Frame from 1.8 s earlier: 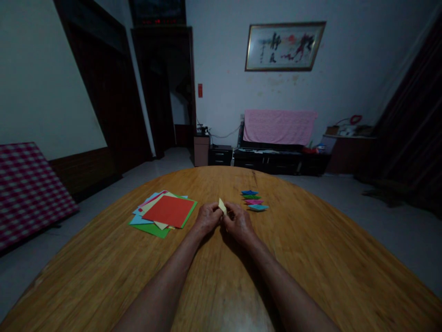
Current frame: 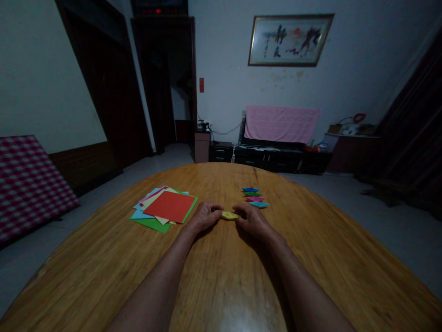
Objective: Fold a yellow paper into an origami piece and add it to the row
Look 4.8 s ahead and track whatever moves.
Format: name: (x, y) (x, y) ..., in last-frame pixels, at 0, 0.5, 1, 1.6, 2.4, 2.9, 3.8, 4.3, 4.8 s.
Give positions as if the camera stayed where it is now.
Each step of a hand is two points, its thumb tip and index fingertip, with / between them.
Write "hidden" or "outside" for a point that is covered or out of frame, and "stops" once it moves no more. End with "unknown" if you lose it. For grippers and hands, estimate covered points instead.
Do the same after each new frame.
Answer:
yellow origami boat: (229, 216) (230, 216) (240, 216) (262, 213) stops
left hand: (221, 213)/(225, 213) (219, 213)/(220, 215) (227, 214)/(229, 217) (250, 210)/(251, 213) (250, 208)/(251, 210) (251, 208)/(252, 209) (250, 208)/(251, 211) (249, 204)/(249, 210) (204, 202)/(206, 202)
right hand: (240, 218)/(232, 210) (242, 219)/(239, 219) (261, 215)/(259, 216) (274, 210)/(269, 211) (274, 209)/(269, 206) (274, 209)/(269, 206) (273, 209)/(267, 206) (277, 202)/(274, 198) (217, 217)/(213, 212)

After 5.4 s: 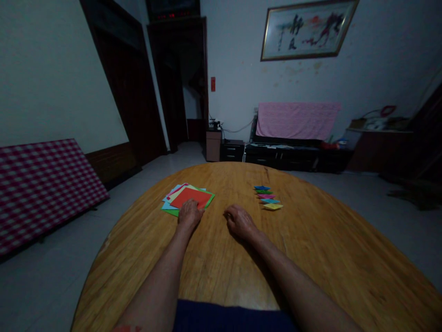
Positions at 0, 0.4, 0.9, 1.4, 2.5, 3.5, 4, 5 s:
red paper sheet: (191, 197) (191, 199) (191, 198) (191, 198) (191, 198) (226, 206) (233, 214) (233, 214)
left hand: (202, 209)/(198, 204) (203, 211)/(198, 204) (198, 208)/(196, 207) (196, 204)/(197, 209) (201, 207)/(198, 204) (225, 215)/(225, 223) (223, 217)/(225, 221) (224, 211)/(227, 215)
right hand: (228, 216)/(225, 216) (229, 217)/(225, 217) (230, 218)/(225, 218) (230, 218)/(224, 219) (229, 218)/(224, 219) (241, 213)/(236, 213) (246, 215)/(243, 219) (245, 218)/(242, 209)

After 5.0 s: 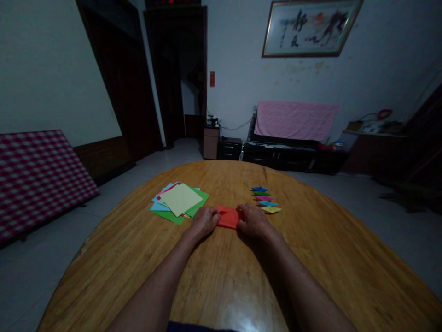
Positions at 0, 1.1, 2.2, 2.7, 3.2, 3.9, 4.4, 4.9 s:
red paper sheet: (228, 217) (226, 201) (230, 204) stops
left hand: (219, 214)/(222, 218) (215, 199)/(217, 199) (219, 201)/(220, 202) (217, 201)/(219, 204) (218, 201)/(218, 209) (218, 200)/(212, 210) stops
right hand: (241, 222)/(238, 212) (241, 203)/(241, 197) (239, 198)/(240, 202) (243, 199)/(242, 203) unknown

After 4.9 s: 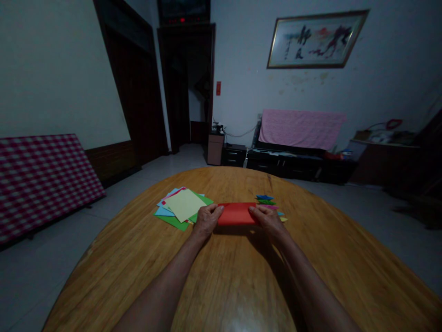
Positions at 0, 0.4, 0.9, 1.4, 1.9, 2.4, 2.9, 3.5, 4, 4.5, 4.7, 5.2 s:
red paper sheet: (236, 214) (236, 216) (233, 227) (233, 227) (233, 228) (233, 228) stops
left hand: (221, 207)/(217, 217) (221, 208)/(217, 218) (219, 219)/(218, 222) (219, 220)/(218, 223) (220, 220)/(218, 223) (220, 220)/(219, 223) (220, 220)/(218, 223) (220, 220)/(219, 224) (220, 220)/(218, 223) (218, 220)/(219, 220) (220, 220)/(221, 224) (221, 223)/(225, 226)
right hand: (249, 207)/(249, 214) (249, 210)/(247, 216) (246, 223)/(245, 227) (245, 224)/(246, 227) (245, 224)/(246, 228) (246, 224)/(247, 219) (242, 224)/(238, 226) (240, 224)/(235, 227) (236, 225)/(230, 226) stops

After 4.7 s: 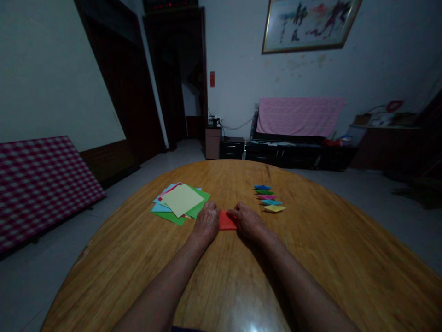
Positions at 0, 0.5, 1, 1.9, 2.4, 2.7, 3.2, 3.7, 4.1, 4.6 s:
left hand: (217, 213)/(219, 217) (218, 216)/(224, 219) (225, 217)/(225, 218) (228, 224)/(227, 219) (225, 227)/(226, 220) (214, 228)/(224, 220) (224, 225)/(224, 222) (226, 227)/(228, 220) stops
right hand: (234, 217)/(228, 217) (235, 218)/(227, 217) (233, 218)/(227, 217) (234, 223)/(230, 217) (235, 226)/(228, 217) (235, 226)/(229, 217) (236, 225)/(229, 219) (234, 226)/(229, 218) (247, 224)/(237, 218) (239, 225)/(238, 215)

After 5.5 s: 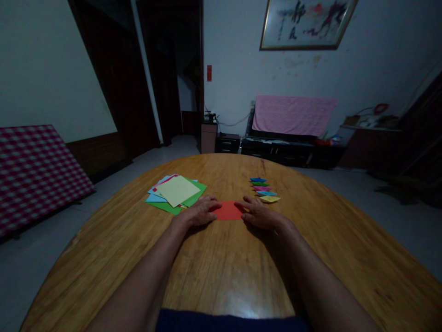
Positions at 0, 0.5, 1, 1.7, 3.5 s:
red paper sheet: (227, 210) (227, 211) (225, 211) (223, 198) (221, 189)
left hand: (215, 216)/(221, 206) (205, 217)/(219, 206) (205, 218)/(221, 206) (220, 202)/(225, 201) (222, 196)/(224, 187)

